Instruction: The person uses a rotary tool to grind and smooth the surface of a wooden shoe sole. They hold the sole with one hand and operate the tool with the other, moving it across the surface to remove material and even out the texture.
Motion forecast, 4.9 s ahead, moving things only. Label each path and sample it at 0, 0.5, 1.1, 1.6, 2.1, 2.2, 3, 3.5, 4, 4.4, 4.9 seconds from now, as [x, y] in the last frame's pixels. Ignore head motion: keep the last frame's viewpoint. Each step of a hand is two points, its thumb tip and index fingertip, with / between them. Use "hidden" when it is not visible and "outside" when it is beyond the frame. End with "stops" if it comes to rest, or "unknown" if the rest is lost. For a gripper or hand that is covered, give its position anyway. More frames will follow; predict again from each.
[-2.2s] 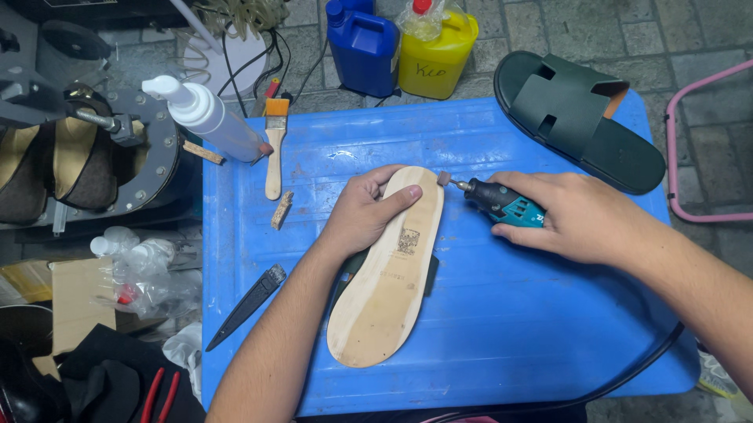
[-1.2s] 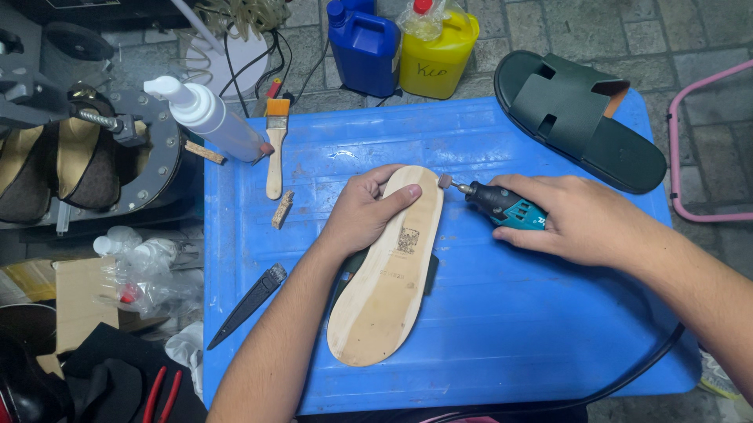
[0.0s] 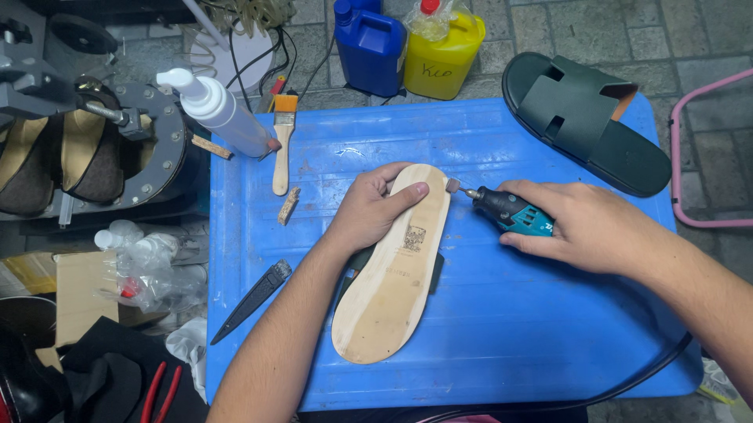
teal and black rotary tool: [526, 217] [519, 261] [528, 222] [519, 250] [524, 219] [522, 215] [507, 252] [515, 212] [513, 246] [516, 208] [518, 203]
right hand: [501, 245]/[496, 187] [498, 290]/[485, 230] [502, 253]/[492, 196] [501, 278]/[484, 220] [499, 249]/[495, 187] [498, 243]/[495, 182] [484, 276]/[473, 220] [490, 238]/[488, 178] [492, 275]/[479, 221] [490, 235]/[488, 176] [491, 231]/[490, 172]

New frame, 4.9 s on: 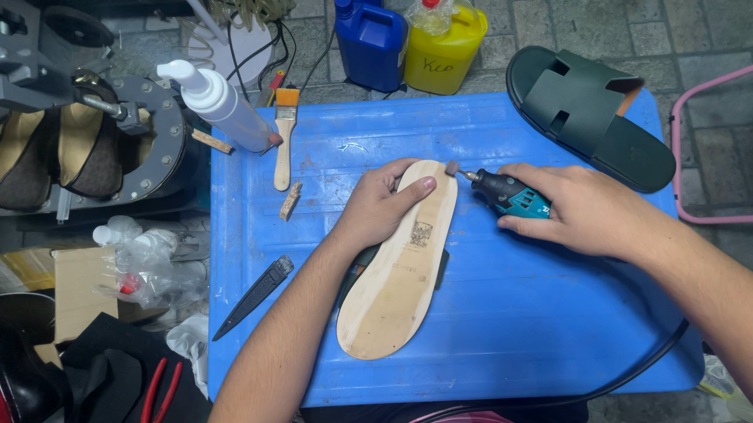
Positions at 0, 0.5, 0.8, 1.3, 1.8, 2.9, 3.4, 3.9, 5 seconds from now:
teal and black rotary tool: [525, 201] [519, 240] [535, 196] [551, 215] [552, 220] [550, 216] [529, 214] [520, 251] [521, 234]
left hand: [433, 182]/[433, 170] [432, 181]/[434, 169] [434, 182]/[439, 171] [440, 208]/[448, 189] [443, 211]/[453, 192] [439, 195]/[445, 182] [435, 186]/[440, 179] stops
right hand: [498, 229]/[497, 169] [497, 270]/[481, 211] [508, 226]/[503, 171] [533, 248]/[515, 193] [533, 251]/[516, 195] [524, 247]/[513, 186] [504, 241]/[502, 181] [497, 276]/[487, 219] [495, 257]/[494, 201]

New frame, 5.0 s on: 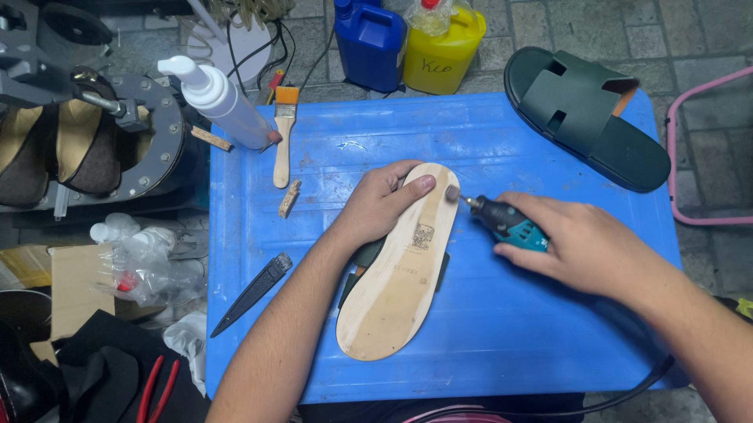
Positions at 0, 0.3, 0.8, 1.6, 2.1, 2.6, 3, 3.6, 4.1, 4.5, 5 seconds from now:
sandal with pale wooden sole: [401, 263] [409, 265] [408, 262] [412, 251] [411, 252] [411, 251] [409, 251] stops
teal and black rotary tool: [521, 231] [534, 212] [528, 218] [525, 241] [514, 295] [511, 292] [519, 251] [515, 259] [514, 284] [509, 302] [513, 279]
left hand: [431, 181]/[436, 174] [441, 184]/[445, 177] [442, 180]/[443, 172] [433, 168]/[433, 160] [431, 169]/[430, 159] [430, 166]/[433, 158] [429, 167]/[432, 157] [421, 162]/[428, 153] stops
right hand: [496, 254]/[495, 199] [503, 239]/[504, 181] [508, 238]/[506, 189] [499, 264]/[495, 205] [497, 314]/[478, 260] [494, 313]/[475, 260] [496, 276]/[487, 220] [494, 280]/[483, 223] [497, 308]/[482, 253] [497, 323]/[474, 272] [501, 304]/[478, 253]

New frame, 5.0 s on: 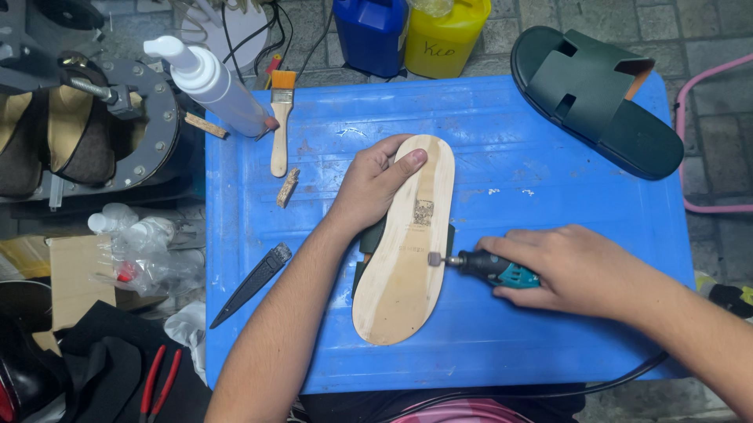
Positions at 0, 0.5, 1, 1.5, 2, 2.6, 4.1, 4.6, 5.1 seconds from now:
sandal with pale wooden sole: [407, 241] [407, 239] [409, 240] [409, 237] [417, 229] [437, 203] [442, 142] [432, 129] [436, 126]
teal and black rotary tool: [513, 274] [513, 274] [515, 275] [517, 276] [542, 234] [563, 229] [525, 260] [511, 272] [499, 284]
left hand: [422, 153]/[428, 147] [422, 151]/[428, 144] [423, 153]/[427, 145] [421, 151]/[429, 144] [428, 171]/[407, 135] [435, 229]/[412, 172] [404, 162]/[394, 137] [395, 151]/[387, 130] [399, 149]/[392, 127]
right hand: [500, 299]/[477, 247] [497, 297]/[476, 244] [500, 301]/[480, 248] [499, 300]/[478, 247] [522, 266]/[506, 209] [536, 259]/[540, 197] [523, 247]/[498, 211] [510, 269]/[483, 231] [489, 282]/[462, 249]

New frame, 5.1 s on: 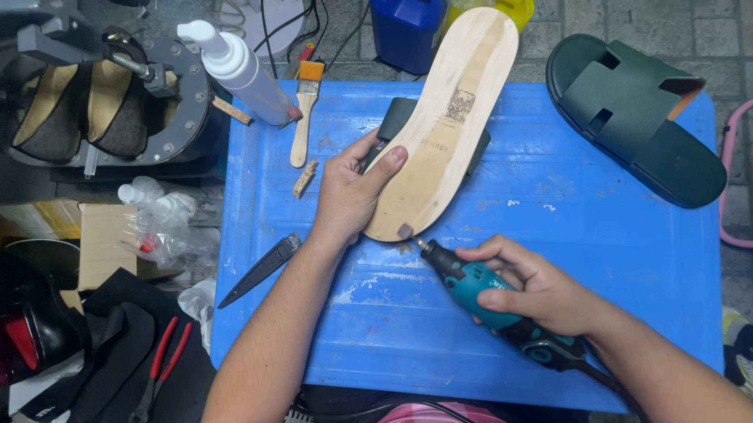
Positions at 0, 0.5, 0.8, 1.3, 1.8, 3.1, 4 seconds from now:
sandal with pale wooden sole: [444, 129] [443, 131] [439, 131] [438, 131] [438, 131] [424, 140] [428, 158]
teal and black rotary tool: [493, 301] [505, 287] [517, 281] [507, 290] [495, 300] [559, 260] [515, 247]
left hand: [401, 151]/[399, 127] [403, 153]/[399, 127] [399, 152]/[395, 128] [400, 152]/[396, 128] [401, 152]/[397, 129] [399, 162]/[386, 144] [405, 169]/[389, 144]
right hand: [482, 299]/[459, 259] [495, 278]/[474, 238] [512, 273]/[491, 231] [504, 287]/[482, 246] [490, 299]/[466, 259] [546, 274]/[528, 217] [484, 265]/[499, 210]

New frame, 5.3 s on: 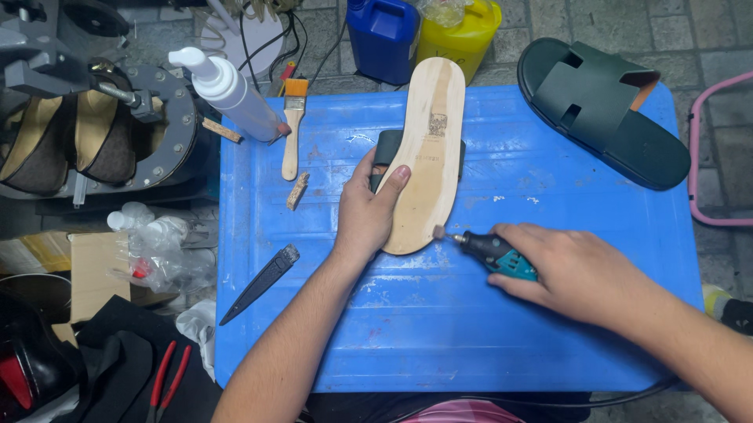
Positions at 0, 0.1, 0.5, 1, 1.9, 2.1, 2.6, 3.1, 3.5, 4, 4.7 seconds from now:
sandal with pale wooden sole: [426, 156] [425, 156] [428, 157] [428, 159] [427, 158] [427, 159] [426, 157] [427, 155] [428, 156] [430, 175] [425, 203]
teal and black rotary tool: [511, 262] [508, 273] [513, 251] [509, 252] [508, 259] [503, 269] [517, 250] [496, 288] [498, 273] [531, 233] [523, 228]
left hand: [405, 169]/[389, 146] [406, 168]/[392, 143] [407, 170]/[392, 145] [408, 170]/[394, 147] [406, 170]/[392, 146] [406, 170]/[391, 148] [406, 169]/[392, 146] [406, 168]/[393, 145] [406, 169]/[393, 145] [408, 186]/[398, 163] [415, 188]/[389, 197]
right hand: [489, 283]/[491, 231] [487, 297]/[486, 242] [493, 273]/[499, 221] [486, 273]/[493, 220] [485, 282]/[490, 229] [478, 289]/[483, 235] [490, 273]/[500, 218] [471, 309]/[474, 254] [474, 294]/[480, 240] [501, 254]/[509, 201] [494, 248]/[501, 200]

